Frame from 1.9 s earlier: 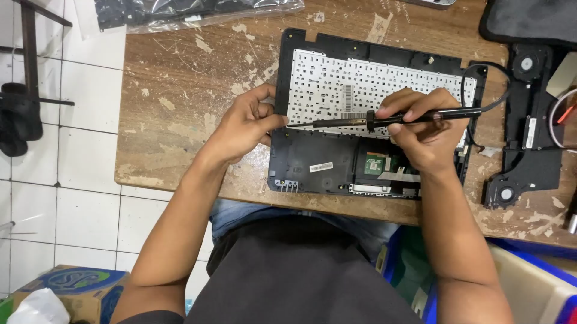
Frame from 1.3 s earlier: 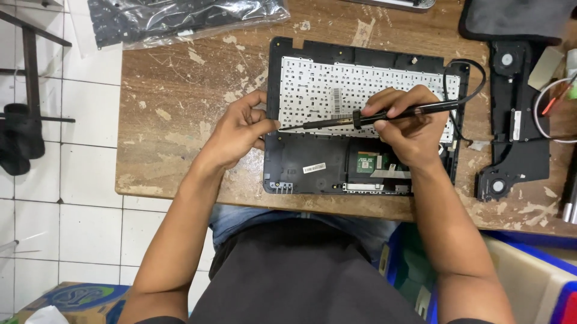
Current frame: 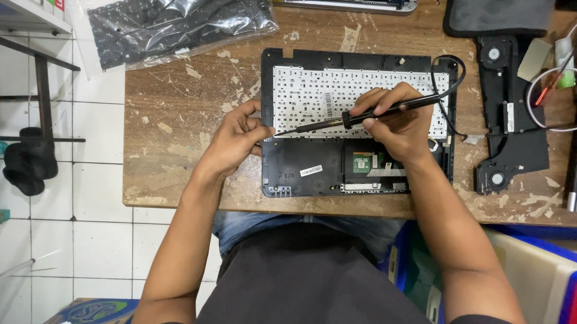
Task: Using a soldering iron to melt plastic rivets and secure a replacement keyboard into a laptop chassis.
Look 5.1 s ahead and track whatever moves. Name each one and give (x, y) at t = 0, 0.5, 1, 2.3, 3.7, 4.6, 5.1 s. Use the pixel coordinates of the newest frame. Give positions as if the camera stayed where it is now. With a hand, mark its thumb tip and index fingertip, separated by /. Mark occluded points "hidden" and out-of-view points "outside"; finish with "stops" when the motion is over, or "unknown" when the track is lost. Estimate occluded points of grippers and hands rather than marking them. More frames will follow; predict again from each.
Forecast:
right hand: (360, 118)/(377, 112) (360, 118)/(377, 113) (358, 118)/(376, 113) (355, 104)/(371, 98) (357, 105)/(371, 99) (360, 100)/(370, 110) (363, 98)/(374, 115)

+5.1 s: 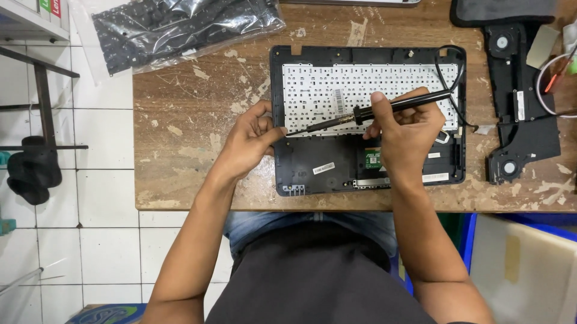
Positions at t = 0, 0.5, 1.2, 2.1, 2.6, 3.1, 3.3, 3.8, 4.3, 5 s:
black soldering iron: (370, 112) (374, 112) (372, 108) (369, 106) (368, 105) (366, 102) (364, 100) (365, 103) (370, 104) (370, 110)
right hand: (376, 93)/(387, 109) (383, 92)/(392, 109) (384, 89)/(389, 106) (380, 87)/(385, 105) (376, 83)/(384, 101) (374, 75)/(386, 96) (372, 73)/(382, 96) (374, 74)/(382, 102) (382, 76)/(386, 102) (387, 97)/(392, 102)

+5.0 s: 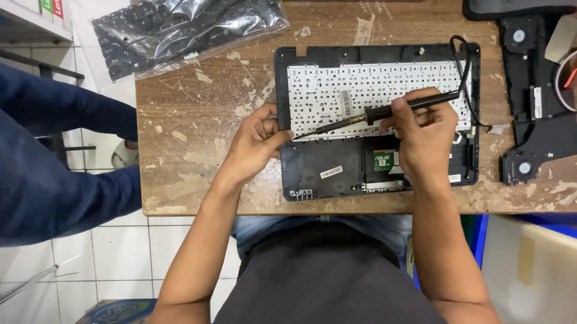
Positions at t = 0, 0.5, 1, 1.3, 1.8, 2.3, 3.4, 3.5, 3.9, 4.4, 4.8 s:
black soldering iron: (379, 113) (384, 122) (402, 125) (403, 123) (391, 126) (382, 126) (378, 124) stops
right hand: (397, 99)/(402, 104) (405, 115)/(411, 112) (424, 121)/(437, 116) (423, 123)/(445, 115) (407, 126)/(431, 117) (394, 126)/(419, 118) (389, 125)/(413, 116) (390, 124)/(412, 116) (390, 122)/(411, 113) stops

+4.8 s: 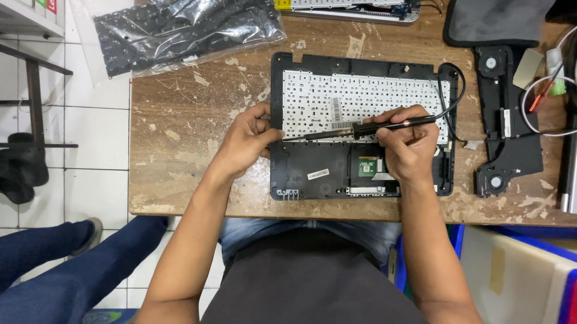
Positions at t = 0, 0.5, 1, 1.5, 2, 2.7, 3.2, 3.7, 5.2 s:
black soldering iron: (365, 130) (365, 128) (365, 127) (365, 129) (366, 131) (366, 129) (363, 127) (364, 118) (364, 118)
right hand: (378, 127)/(397, 120) (379, 126)/(395, 118) (378, 125)/(393, 120) (378, 126)/(395, 120) (378, 127)/(395, 122) (378, 125)/(395, 121) (374, 119)/(393, 116) (376, 103)/(389, 110) (381, 100)/(385, 112)

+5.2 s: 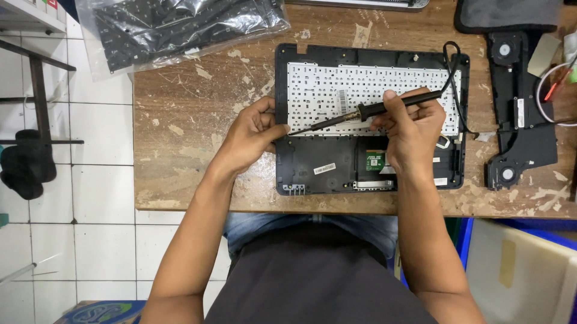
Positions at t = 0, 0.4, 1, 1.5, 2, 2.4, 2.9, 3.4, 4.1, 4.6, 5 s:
black soldering iron: (371, 110) (368, 109) (371, 108) (373, 115) (372, 123) (372, 125) (372, 129) (374, 130) (408, 127) (417, 124) (404, 123)
right hand: (389, 92)/(393, 103) (387, 90)/(392, 102) (390, 90)/(397, 103) (392, 96)/(404, 107) (382, 111)/(405, 115) (384, 116)/(407, 115) (381, 125)/(406, 121) (386, 128)/(408, 124) (423, 122)/(448, 124) (434, 121)/(457, 119) (426, 120)/(441, 117)

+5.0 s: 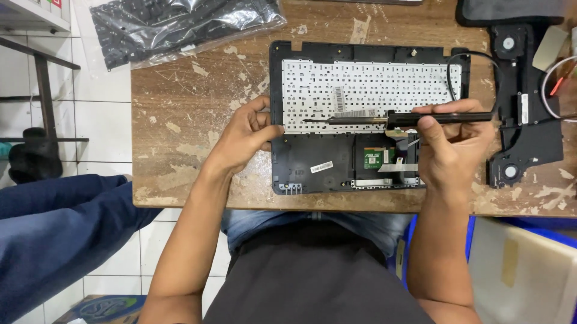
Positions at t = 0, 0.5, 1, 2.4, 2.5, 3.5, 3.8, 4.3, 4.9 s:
black soldering iron: (401, 120) (394, 115) (394, 114) (405, 65) (404, 64) (373, 80) (369, 83) stops
black laptop chassis with white keyboard backplate: (369, 118) (367, 116) (367, 115) (365, 135) (364, 136) (366, 132) (369, 135) stops
left hand: (283, 130)/(281, 112) (278, 123)/(283, 105) (279, 123)/(285, 109) (276, 105)/(288, 97) (278, 109)/(285, 109) (277, 112)/(273, 126) (276, 120)/(280, 125) (277, 113)/(282, 118) (276, 118)/(282, 122)
right hand: (424, 116)/(439, 113) (418, 110)/(429, 107) (418, 108)/(430, 106) (434, 51)/(437, 55) (431, 48)/(434, 54) (393, 70)/(401, 62) (393, 69)/(400, 63) (387, 70)/(395, 64) (384, 70)/(392, 65)

